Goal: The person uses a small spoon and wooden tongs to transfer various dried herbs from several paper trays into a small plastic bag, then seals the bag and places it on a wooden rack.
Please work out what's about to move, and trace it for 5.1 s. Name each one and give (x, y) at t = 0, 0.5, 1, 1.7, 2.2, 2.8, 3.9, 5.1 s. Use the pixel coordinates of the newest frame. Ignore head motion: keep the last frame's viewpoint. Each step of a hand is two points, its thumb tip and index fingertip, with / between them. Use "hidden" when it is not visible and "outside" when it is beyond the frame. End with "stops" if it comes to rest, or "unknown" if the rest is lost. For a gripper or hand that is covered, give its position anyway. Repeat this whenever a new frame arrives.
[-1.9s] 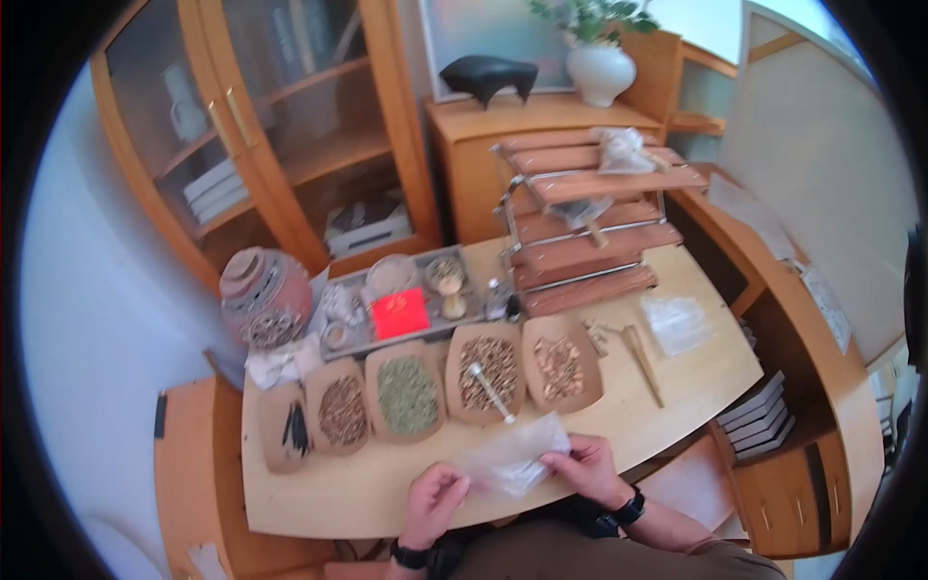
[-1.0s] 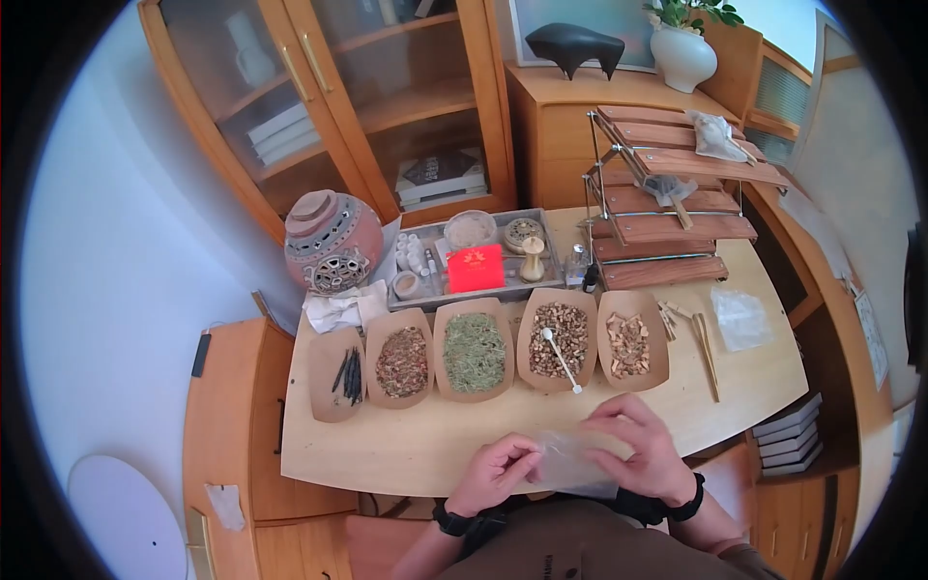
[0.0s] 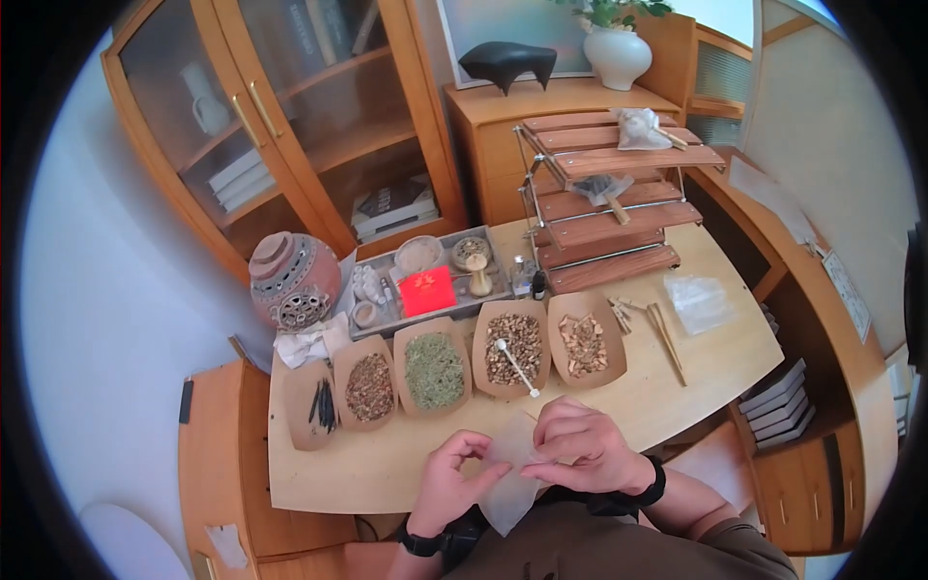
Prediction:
small translucent plastic bag: (512, 476) (509, 488) (502, 481) (494, 463) (500, 483) (504, 463) (465, 462) (470, 463)
left hand: (504, 462)/(490, 445) (490, 465)/(494, 475) (486, 478)/(504, 448) (453, 476)/(454, 469) (494, 497)/(488, 443) (523, 492)/(509, 441) (479, 471)/(483, 457) (470, 465)/(477, 452)
right hand: (527, 481)/(531, 465) (549, 508)/(557, 495) (528, 475)/(513, 453) (537, 449)/(523, 447) (533, 480)/(522, 473) (523, 479)/(527, 462) (482, 467)/(475, 445) (563, 407)/(553, 379)

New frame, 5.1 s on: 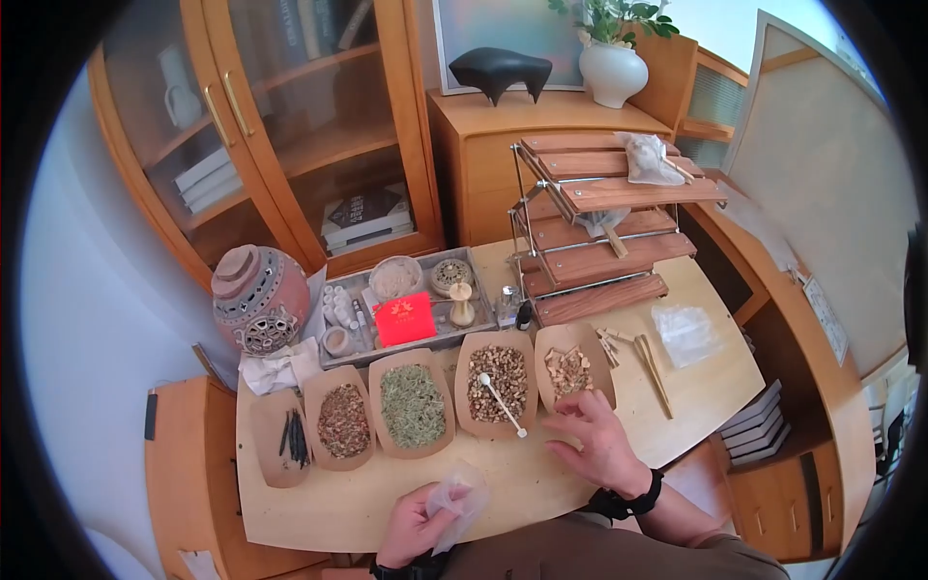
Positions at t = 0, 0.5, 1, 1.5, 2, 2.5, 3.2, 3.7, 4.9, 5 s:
small translucent plastic bag: (457, 505) (459, 502) (462, 500) (460, 509) (456, 504) (455, 506) (450, 500) (450, 497) (469, 488) (466, 488)
small white long-handled spoon: (502, 405) (502, 405) (502, 405) (502, 405) (502, 405) (502, 405) (520, 400) (535, 400) (534, 409) (536, 410)
left hand: (457, 507)/(462, 493) (460, 506)/(464, 489) (462, 505)/(468, 491) (460, 510)/(463, 490) (454, 507)/(459, 492) (456, 506)/(461, 487) (452, 502)/(459, 486) (453, 500)/(458, 486) (466, 494)/(473, 474) (465, 493)/(472, 475)
right hand: (553, 447)/(544, 421) (533, 442)/(531, 429) (567, 435)/(556, 418) (630, 396)/(630, 382) (602, 420)/(609, 422) (525, 455)/(502, 440) (534, 428)/(528, 417) (557, 420)/(555, 409) (559, 433)/(557, 421) (564, 431)/(561, 419)

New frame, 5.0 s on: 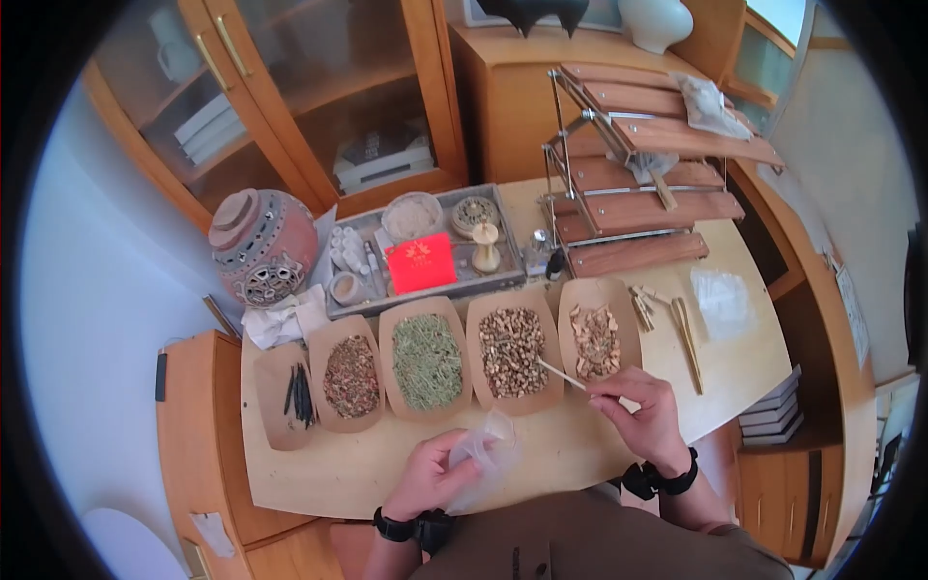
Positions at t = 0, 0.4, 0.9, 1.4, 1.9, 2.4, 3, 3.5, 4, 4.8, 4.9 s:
small translucent plastic bag: (481, 458) (476, 465) (477, 463) (481, 455) (482, 452) (481, 450) (495, 465) (497, 473) (505, 464) (488, 457) (489, 456)
small white long-handled spoon: (564, 376) (579, 384) (552, 387) (554, 381) (547, 372) (557, 392) (531, 447) (516, 459) (536, 462) (557, 403) (570, 365)
left hand: (480, 464)/(488, 444) (475, 471)/(483, 445) (472, 470)/(481, 436) (475, 456)/(485, 434) (472, 453)/(485, 433) (474, 451)/(485, 429) (490, 467)/(501, 433) (494, 470)/(505, 441) (509, 504)/(505, 439) (501, 478)/(497, 429) (499, 479)/(495, 427)
right hand: (593, 403)/(592, 389) (612, 403)/(611, 392) (581, 409)/(578, 396) (585, 399)/(582, 386) (588, 388)/(582, 381) (615, 402)/(606, 393) (581, 444)/(564, 436) (540, 474)/(529, 458) (541, 473)/(535, 465) (607, 405)/(602, 394) (615, 373)/(611, 362)

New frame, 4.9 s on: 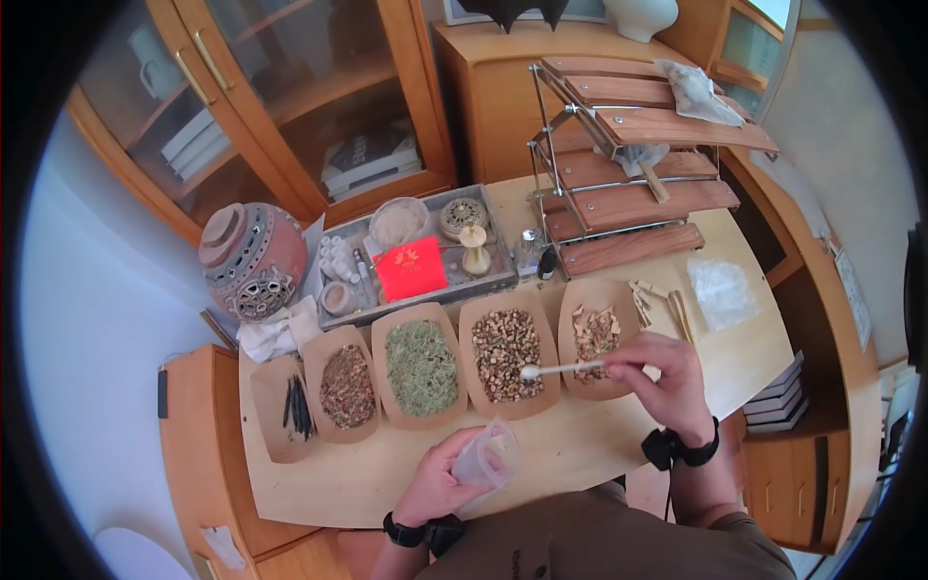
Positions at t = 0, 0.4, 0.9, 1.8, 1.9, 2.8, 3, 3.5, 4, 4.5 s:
small translucent plastic bag: (487, 461) (486, 459) (482, 449) (483, 449) (485, 449) (487, 453) (491, 455) (534, 457) stops
small white long-handled spoon: (566, 367) (548, 323) (538, 334) (530, 347) (543, 310) (538, 319) (540, 320) (569, 352) (555, 379) (569, 370)
left hand: (499, 485)/(493, 432) (497, 489)/(488, 428) (490, 481)/(484, 415) (486, 466)/(482, 420) (487, 468)/(484, 422) (485, 473)/(486, 425) (490, 472)/(494, 425) (527, 476)/(547, 436) (521, 478)/(541, 442) (520, 476)/(539, 439)
right hand: (612, 374)/(606, 363) (582, 307)/(574, 300) (570, 321)/(562, 315) (585, 327)/(573, 318) (589, 296)/(579, 287) (567, 311)/(566, 307) (574, 303)/(573, 302) (593, 359)/(588, 349) (583, 400)/(579, 390) (608, 395)/(600, 385)

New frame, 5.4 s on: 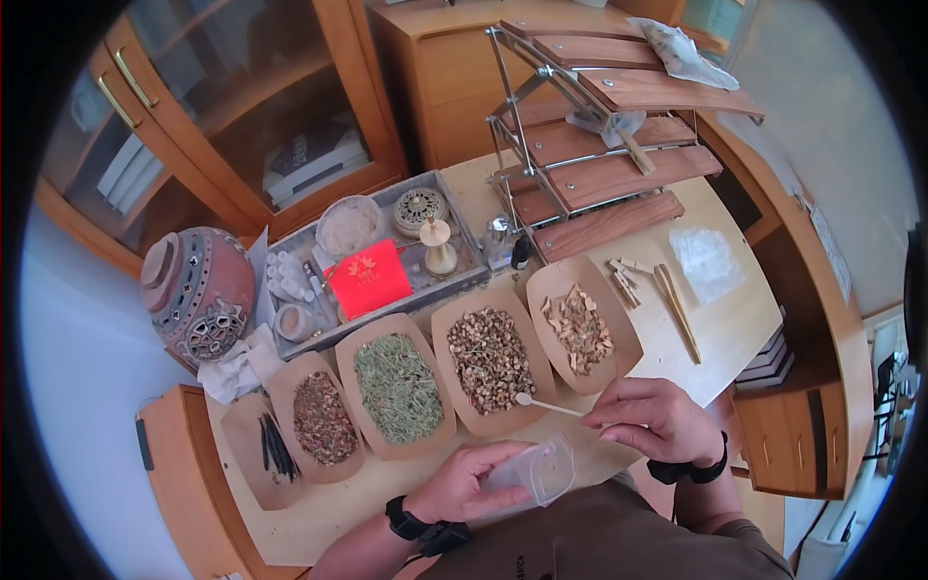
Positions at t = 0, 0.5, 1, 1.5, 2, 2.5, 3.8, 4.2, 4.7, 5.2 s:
small white long-handled spoon: (557, 407) (549, 403) (541, 396) (540, 392) (559, 381) (591, 450) (559, 451) (546, 456) (529, 463) (547, 439)
left hand: (526, 496)/(539, 449) (523, 499)/(536, 451) (516, 494)/(532, 450) (519, 491)/(537, 447) (514, 482)/(531, 442) (507, 478)/(524, 435) (524, 497)/(537, 444) (531, 492)/(538, 446) (532, 499)/(538, 440) (525, 478)/(532, 447)
right hand: (601, 437)/(589, 421) (583, 440)/(578, 422) (577, 425)/(565, 414) (582, 423)/(569, 410) (610, 415)/(598, 402) (660, 467)/(649, 457) (573, 471)/(560, 459) (570, 451)/(566, 439) (559, 467)/(535, 442) (579, 441)/(568, 423)

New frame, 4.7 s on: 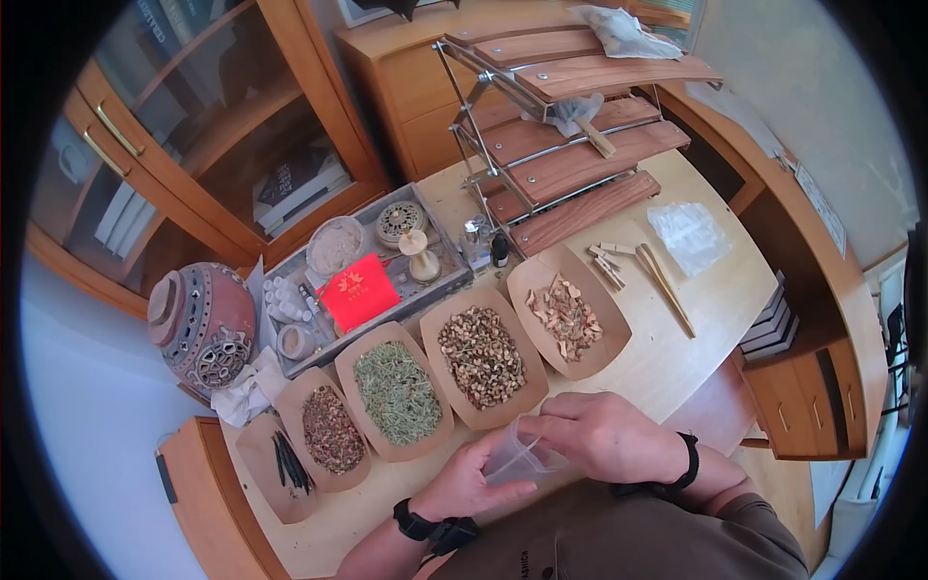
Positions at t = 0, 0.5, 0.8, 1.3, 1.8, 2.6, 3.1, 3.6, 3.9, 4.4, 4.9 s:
small white long-handled spoon: (522, 451) (537, 425) (533, 437) (577, 414) (550, 387) (533, 393) (528, 387) (552, 373) (574, 410) (569, 417) (548, 376)
left hand: (533, 487)/(534, 429) (525, 467)/(530, 437) (526, 471)/(529, 434) (523, 471)/(524, 442) (524, 476)/(527, 447) (524, 479)/(525, 452) (521, 473)/(524, 442) (515, 464)/(520, 422) stops
right hand: (554, 452)/(525, 429) (570, 425)/(556, 408) (568, 437)/(547, 425) (621, 408)/(620, 396) (578, 394)/(571, 377) (576, 413)/(561, 400) (576, 403)/(557, 393) (614, 391)/(596, 380) (645, 423)/(631, 412) (638, 437)/(625, 429) (588, 399)/(577, 387)

